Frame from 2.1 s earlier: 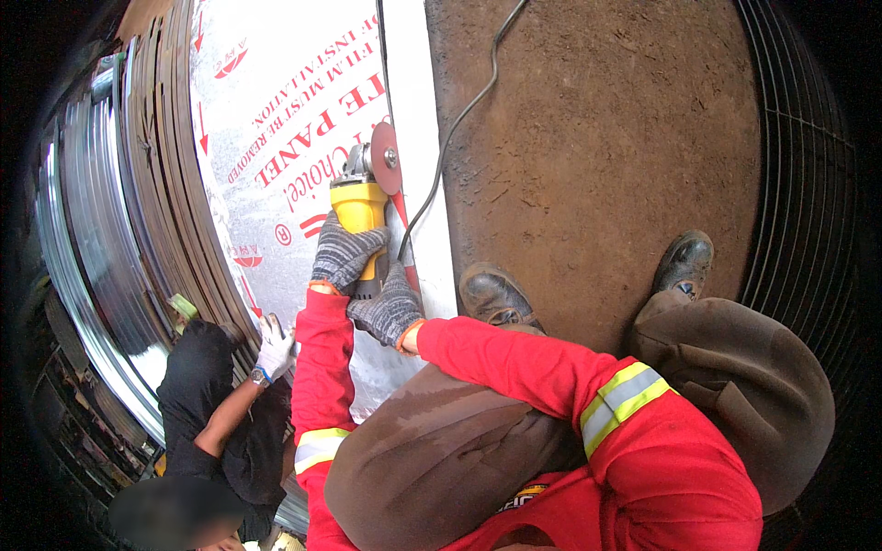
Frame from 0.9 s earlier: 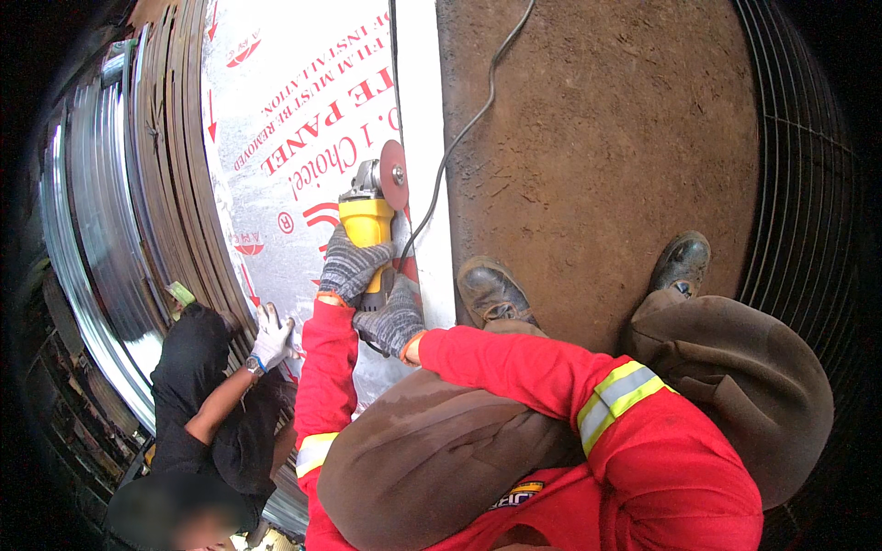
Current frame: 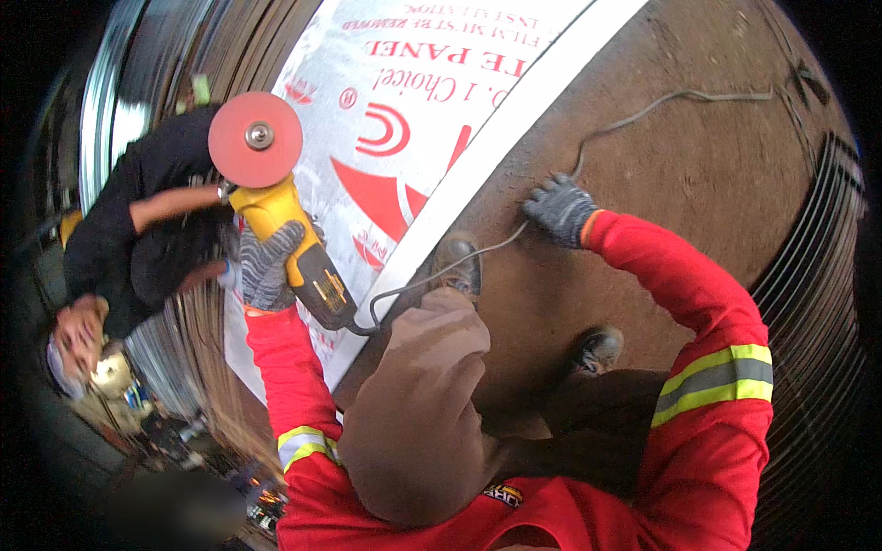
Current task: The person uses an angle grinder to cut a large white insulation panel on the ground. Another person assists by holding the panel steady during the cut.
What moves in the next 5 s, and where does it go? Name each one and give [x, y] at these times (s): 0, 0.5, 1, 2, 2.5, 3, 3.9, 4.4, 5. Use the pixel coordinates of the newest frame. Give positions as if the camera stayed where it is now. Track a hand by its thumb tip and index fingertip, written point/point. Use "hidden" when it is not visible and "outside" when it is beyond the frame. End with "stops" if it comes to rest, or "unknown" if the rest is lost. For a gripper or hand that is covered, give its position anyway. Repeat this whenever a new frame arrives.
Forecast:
yellow angle grinder: [276, 215] [251, 302] [271, 268] [330, 247] [388, 128] [405, 113] [411, 106] stops
gray power cord: [568, 186] [671, 170] [680, 209] [563, 260] stops
left hand: [295, 229]/[291, 206] [272, 300]/[254, 289] [278, 265]/[267, 251] [351, 266]/[340, 238] [401, 152]/[397, 135] unknown
right hand: [541, 220]/[535, 211] [653, 192]/[651, 179] [638, 227]/[651, 224] [410, 283]/[425, 230] [345, 190]/[384, 167] [357, 172]/[391, 156] [360, 163]/[396, 152] [363, 164]/[401, 151] [363, 164]/[404, 150]

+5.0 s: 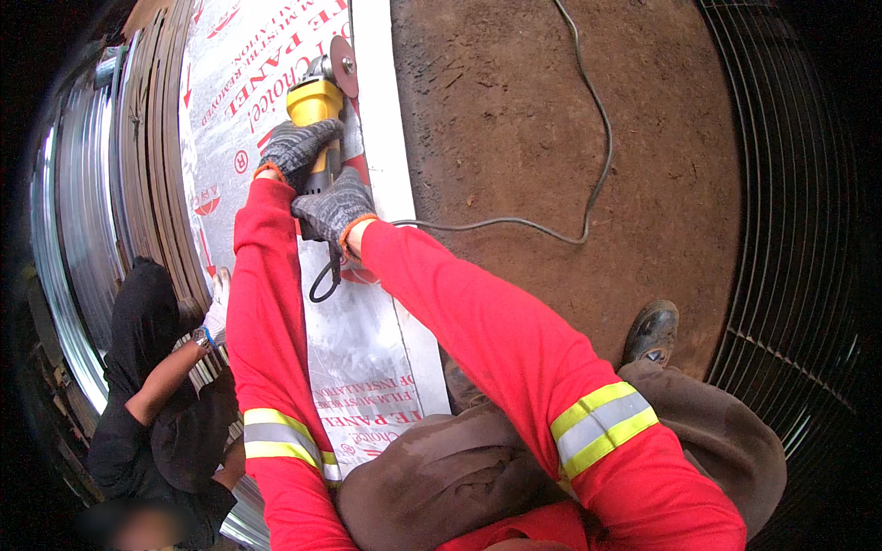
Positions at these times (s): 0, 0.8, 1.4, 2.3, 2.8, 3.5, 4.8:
yellow angle grinder: [316, 109] [315, 115] [315, 123] [318, 134] [320, 141] [320, 149] [322, 168]
right hand: [290, 211]/[336, 180] [292, 215]/[330, 185] [289, 225]/[331, 191] [300, 235]/[336, 207] [298, 240]/[340, 212] [299, 256]/[344, 219] [305, 276]/[350, 237]

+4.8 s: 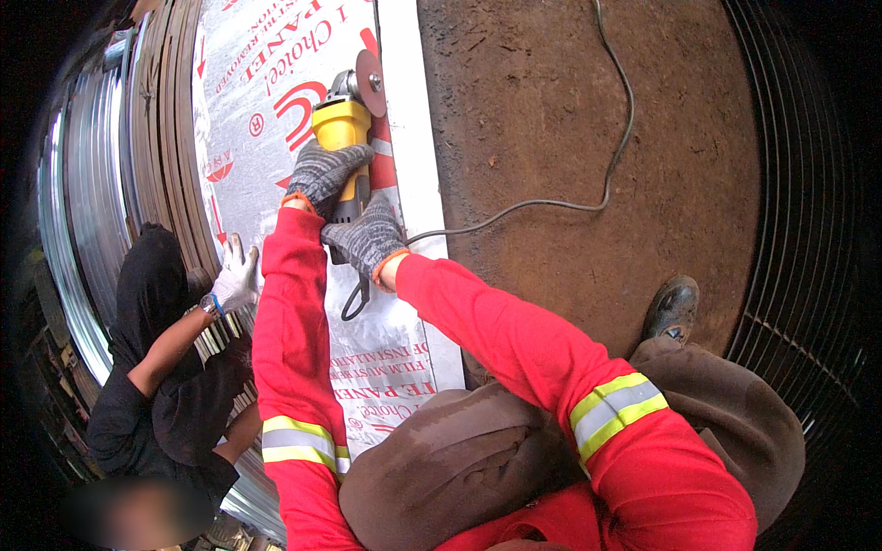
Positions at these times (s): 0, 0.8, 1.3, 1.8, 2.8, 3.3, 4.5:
yellow angle grinder: [340, 129] [344, 141] [344, 149] [346, 160] [351, 182] [350, 191] [353, 216]
left hand: [369, 153]/[355, 149] [371, 164]/[356, 159] [371, 172]/[358, 165] [372, 182]/[359, 178] [376, 206]/[363, 194] [378, 217]/[363, 202] [376, 241]/[360, 223]
right hand: [319, 236]/[367, 200] [322, 247]/[368, 205] [323, 255]/[368, 212] [326, 266]/[375, 222] [332, 287]/[370, 249] [333, 296]/[370, 249] [336, 319]/[376, 278]

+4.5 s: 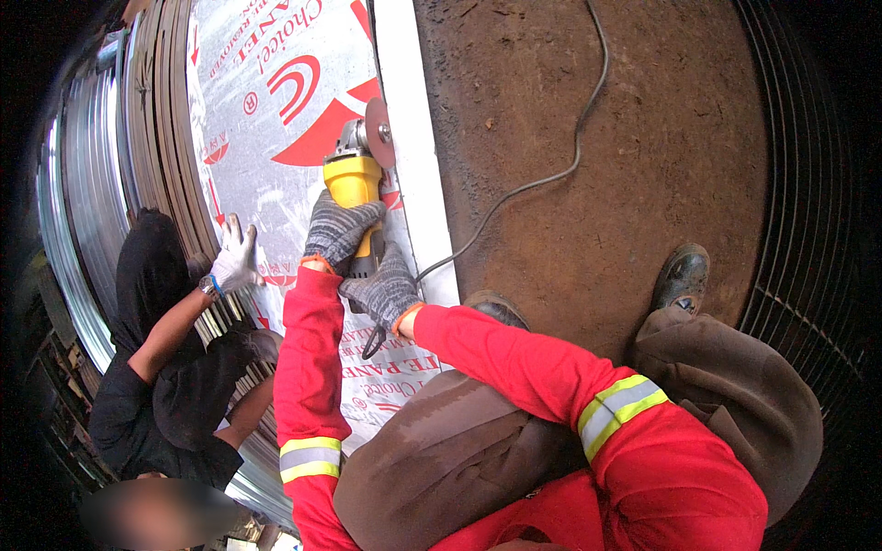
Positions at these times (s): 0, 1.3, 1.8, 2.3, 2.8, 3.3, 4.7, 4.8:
yellow angle grinder: [354, 183] [357, 210] [355, 222] [360, 231] [357, 245] [359, 255] [363, 285] [361, 294]
left hand: [377, 206]/[361, 190] [379, 235]/[359, 217] [381, 245]/[361, 225] [380, 257]/[359, 237] [378, 269]/[361, 249] [381, 279]/[365, 257] [385, 307]/[365, 286] [382, 315]/[363, 293]
right hand: [336, 285]/[377, 246] [342, 311]/[380, 272] unknown

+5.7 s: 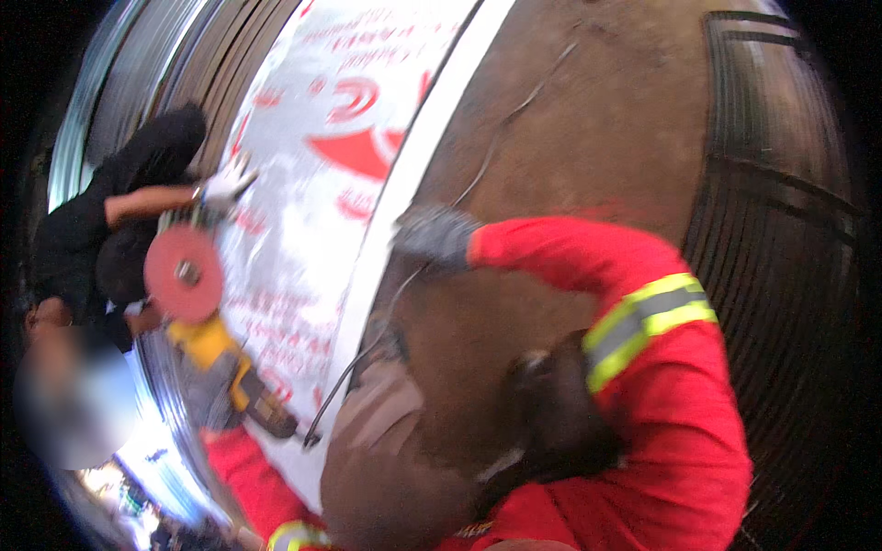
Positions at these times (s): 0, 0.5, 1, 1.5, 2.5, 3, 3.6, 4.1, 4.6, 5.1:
yellow angle grinder: [207, 342] [207, 410] [220, 389] [231, 379] [297, 282] [306, 262] stops
gray power cord: [448, 209] [571, 203] [552, 334] [577, 406] [448, 369] stops
left hand: [226, 355]/[200, 321] [230, 383]/[199, 356] [233, 403]/[213, 375] [249, 399]/[241, 377] [307, 303]/[302, 284] [316, 283]/[311, 269] [318, 277]/[313, 265] [316, 276]/[310, 266] stops
right hand: [429, 255]/[412, 240] [555, 207]/[565, 206] [531, 321]/[556, 325] [578, 392]/[579, 377] [267, 333]/[284, 319] [272, 314]/[298, 300] stops

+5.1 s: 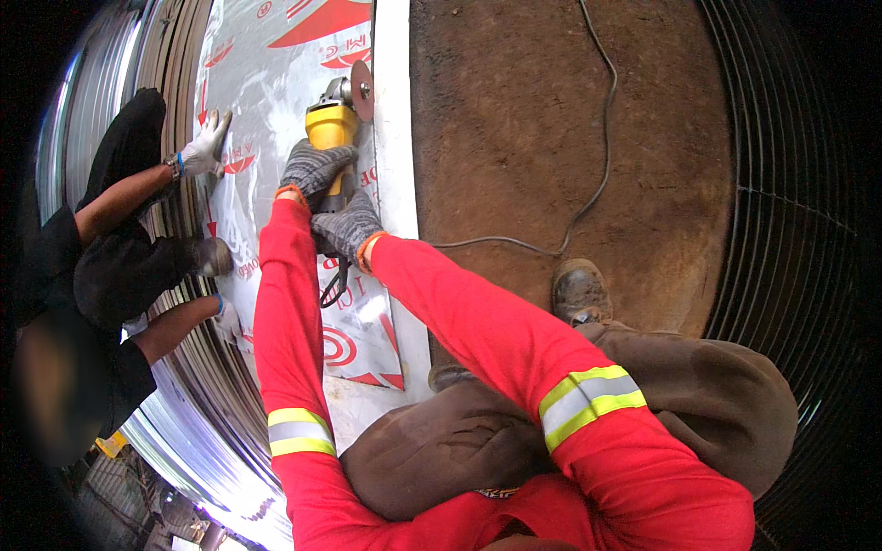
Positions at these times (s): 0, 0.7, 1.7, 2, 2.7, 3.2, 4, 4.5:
yellow angle grinder: [331, 131] [332, 136] [331, 147] [334, 149] [333, 163] [333, 168] [333, 182] [334, 186]
left hand: [351, 153]/[338, 152] [351, 160]/[339, 157] [353, 170]/[341, 166] [353, 174]/[342, 168] [356, 187]/[347, 179] [355, 193]/[345, 183] [358, 207]/[344, 195] [356, 211]/[342, 199]
right hand: [307, 223]/[337, 192] [308, 230]/[331, 204] [308, 240]/[334, 214] [311, 242]/[338, 215] [317, 256]/[339, 226] [314, 264]/[339, 230] [311, 274]/[337, 242] [317, 279]/[344, 246]

